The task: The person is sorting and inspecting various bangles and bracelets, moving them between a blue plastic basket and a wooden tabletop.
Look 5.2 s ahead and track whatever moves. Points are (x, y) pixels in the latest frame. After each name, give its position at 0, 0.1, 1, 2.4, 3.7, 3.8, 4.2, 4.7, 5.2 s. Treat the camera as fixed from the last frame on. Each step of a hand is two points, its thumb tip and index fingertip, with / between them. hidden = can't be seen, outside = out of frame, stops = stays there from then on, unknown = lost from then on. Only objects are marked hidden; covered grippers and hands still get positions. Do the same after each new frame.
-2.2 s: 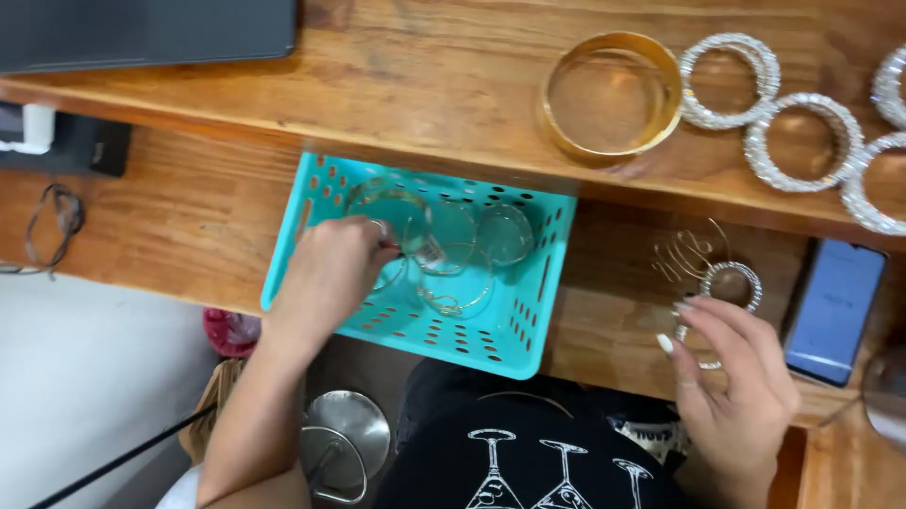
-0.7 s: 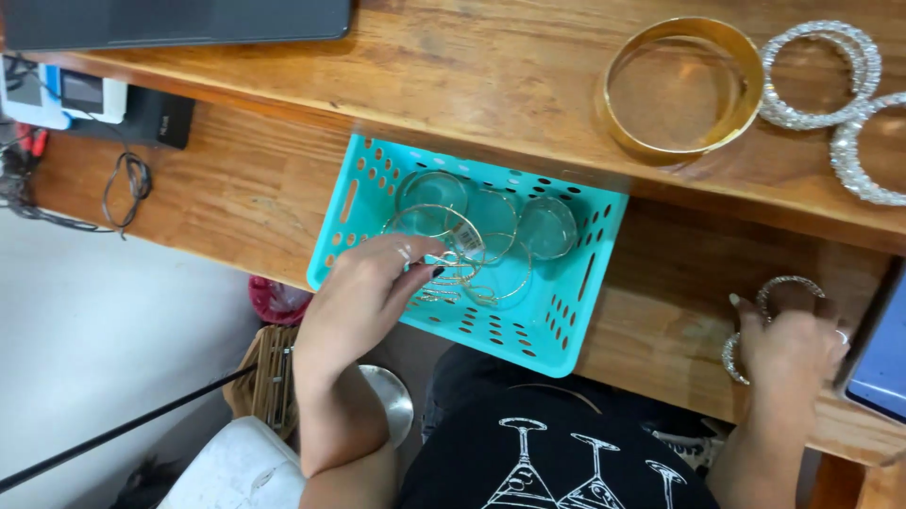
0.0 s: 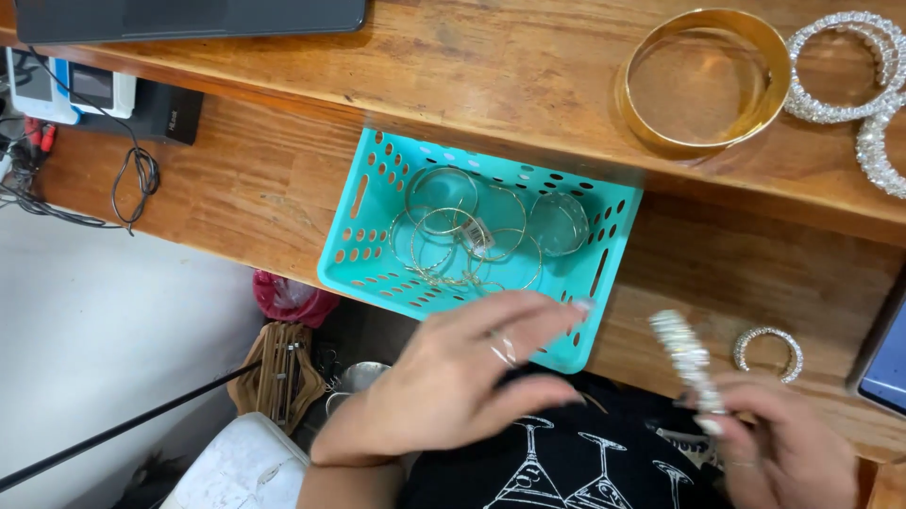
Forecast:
wide gold bangle: (705, 79) (705, 79) (705, 79) (705, 79) (522, 216) (522, 209) (515, 208) stops
slim rhinestone bracelet: (687, 362) (624, 393) (559, 297) stops
slim rhinestone bracelet: (767, 355) (767, 355) (764, 346) (539, 296) (528, 294) stops
coiled rhinestone bangle: (844, 68) (844, 68) (844, 68) (844, 68) (844, 68) (844, 68) (807, 100) (647, 364) (524, 285)
thick rhinestone bangle: (889, 144) (889, 144) (889, 144) (889, 144) (889, 144) (889, 144) (889, 144) (889, 144) outside
left hand: (570, 399)/(583, 314) (604, 417)/(633, 353) (549, 320)/(537, 326) (558, 317)/(533, 316) (515, 249)/(509, 254) (513, 245)/(512, 241) (530, 262)/(519, 213) (634, 411)/(636, 380) (509, 288)/(503, 308)
right hand: (712, 412)/(704, 401) (668, 414)/(648, 399) (737, 359)/(747, 355) (745, 269)/(759, 259) (863, 142)/(878, 115) (807, 147)/(840, 87) (791, 146)/(794, 150) (667, 416)/(668, 386) (877, 189)/(880, 177)

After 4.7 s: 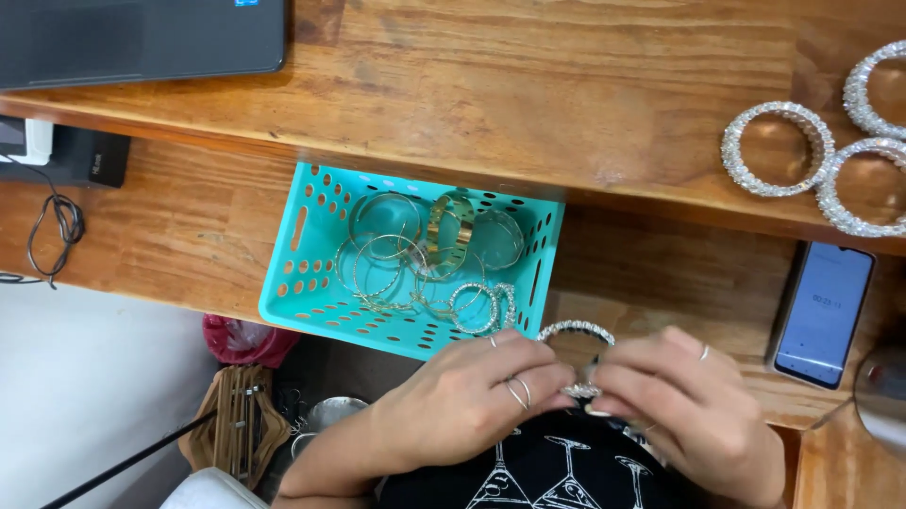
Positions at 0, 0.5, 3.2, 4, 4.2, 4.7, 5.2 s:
coiled rhinestone bangle: (576, 358) (471, 297) (485, 311) stops
thick rhinestone bangle: (777, 148) (768, 151) (492, 307) stops
thick rhinestone bangle: (868, 187) hidden (384, 218) (417, 247) stops
thick rhinestone bangle: (881, 91) hidden (481, 259) stops
chunky silver bracelet: hidden hidden hidden (901, 199) (585, 316) (380, 274) (369, 281)
left hand: (568, 403)/(567, 373) (457, 301)/(453, 321) (385, 230)/(387, 242) (594, 398)/(613, 338) (569, 388)/(579, 336) (403, 287)/(372, 303) (477, 264)/(467, 224)
right hand: (599, 405)/(598, 377) (751, 185)/(751, 174) (502, 270)/(492, 278) (846, 254)/(862, 254) (601, 371)/(596, 356) (516, 385)/(499, 353) (543, 376)/(532, 364)

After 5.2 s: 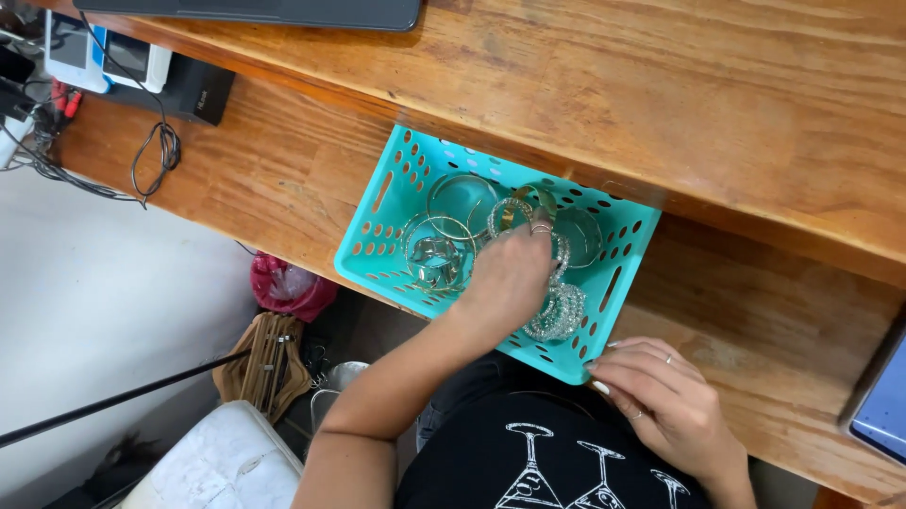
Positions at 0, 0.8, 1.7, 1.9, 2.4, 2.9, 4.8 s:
wide gold bangle: (529, 209) (644, 388) (711, 280) stops
thick rhinestone bangle: (558, 254) (558, 254) hidden hidden hidden hidden (639, 308)
wide hammered silver cuff: (578, 238) (578, 238) (578, 238) (569, 234) (658, 318) outside (899, 114)
left hand: (541, 263)/(539, 221) (585, 396)/(607, 397) (578, 287)/(598, 264) (560, 281)/(601, 243) (589, 324)/(590, 275) (531, 283)/(578, 258) (604, 325)/(632, 268)
right hand: (600, 387)/(591, 373) (671, 466)/(662, 439) (691, 309)/(705, 295) (690, 324)/(700, 315) (633, 398)/(723, 281) (891, 252)/outside (702, 361)/(758, 269)

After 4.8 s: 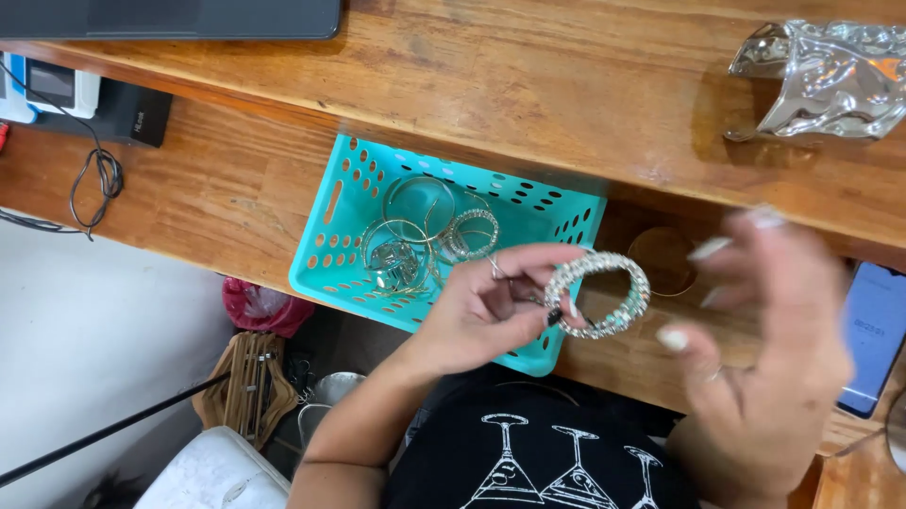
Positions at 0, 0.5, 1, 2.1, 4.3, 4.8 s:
thick rhinestone bangle: hidden (531, 296) hidden (636, 96) stops
thick rhinestone bangle: (471, 233) (471, 233) (471, 233) (471, 212) hidden hidden
thick rhinestone bangle: (597, 294) (879, 167) stops
left hand: (559, 316)/(580, 257) (526, 313)/(537, 280) (480, 298)/(519, 279) (468, 256)/(482, 254) (504, 266)/(517, 227) (469, 282)/(499, 262)

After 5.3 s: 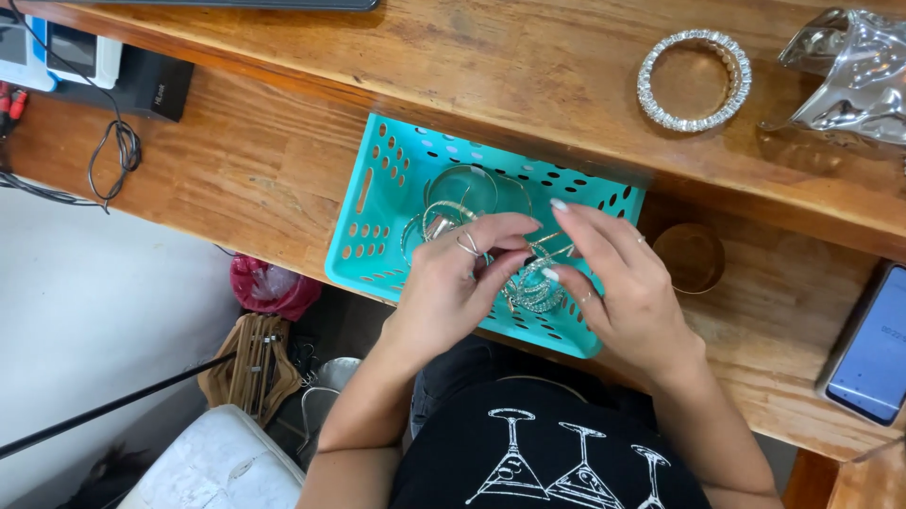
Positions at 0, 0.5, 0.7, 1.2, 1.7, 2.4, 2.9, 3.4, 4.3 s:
coiled rhinestone bangle: (538, 290) (538, 290) (538, 290) (538, 290) (538, 290) (538, 290) (538, 288) (539, 286) (666, 323)
gold squiggle wire armlet: (531, 254) (537, 231) (545, 234) (539, 249) (566, 333) (548, 310) (641, 339) (631, 332) (632, 313)
gold curled wire armlet: (545, 252) (564, 244) (569, 245) (573, 258) (614, 323) (781, 275) (777, 284) stops
left hand: (524, 253)/(534, 222) (513, 258)/(524, 170) (513, 249)/(524, 193) (481, 223)/(482, 197) (516, 275)/(531, 247) (476, 266)/(467, 241) (584, 276)/(591, 252) (526, 287)/(525, 284) (557, 293)/(578, 295)
right hand: (556, 263)/(558, 214) (630, 231)/(609, 241) (641, 230)/(616, 241) (647, 269)/(622, 274) (665, 297)/(648, 307) (762, 316)/(758, 314) (688, 392)/(697, 326) (670, 329)/(661, 316) (685, 362)/(690, 343)

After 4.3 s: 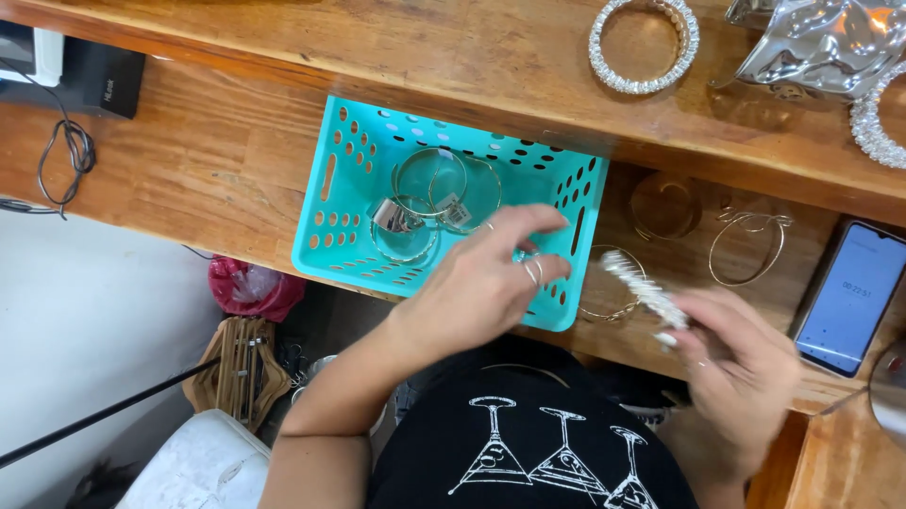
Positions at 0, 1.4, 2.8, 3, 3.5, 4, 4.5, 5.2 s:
slim rhinestone bracelet: (501, 247) (501, 247) (501, 247) (501, 247) (516, 255) (622, 291) (686, 290) (685, 292)
coiled rhinestone bangle: (644, 288) (665, 297) stops
gold zigzag cuff: (467, 194) (467, 194) (467, 194) (467, 194) (493, 186) (541, 211) (600, 220) (695, 231)
thin gold bangle: (430, 181) (430, 181) (651, 206) (629, 200) (622, 204) stops
left hand: (534, 265)/(555, 265) (408, 214)/(430, 226) (475, 223)/(510, 205) (482, 215)/(490, 228) (494, 233)/(514, 232) (580, 290)/(576, 261) (563, 315)/(603, 320) (510, 239)/(530, 236)
right hand: (663, 326)/(667, 306) (704, 334)/(724, 320) (655, 245)/(659, 243) (621, 238)/(624, 232) (655, 279)/(656, 273) (649, 292)/(650, 273) (710, 287)/(743, 277) (683, 266)/(683, 271)

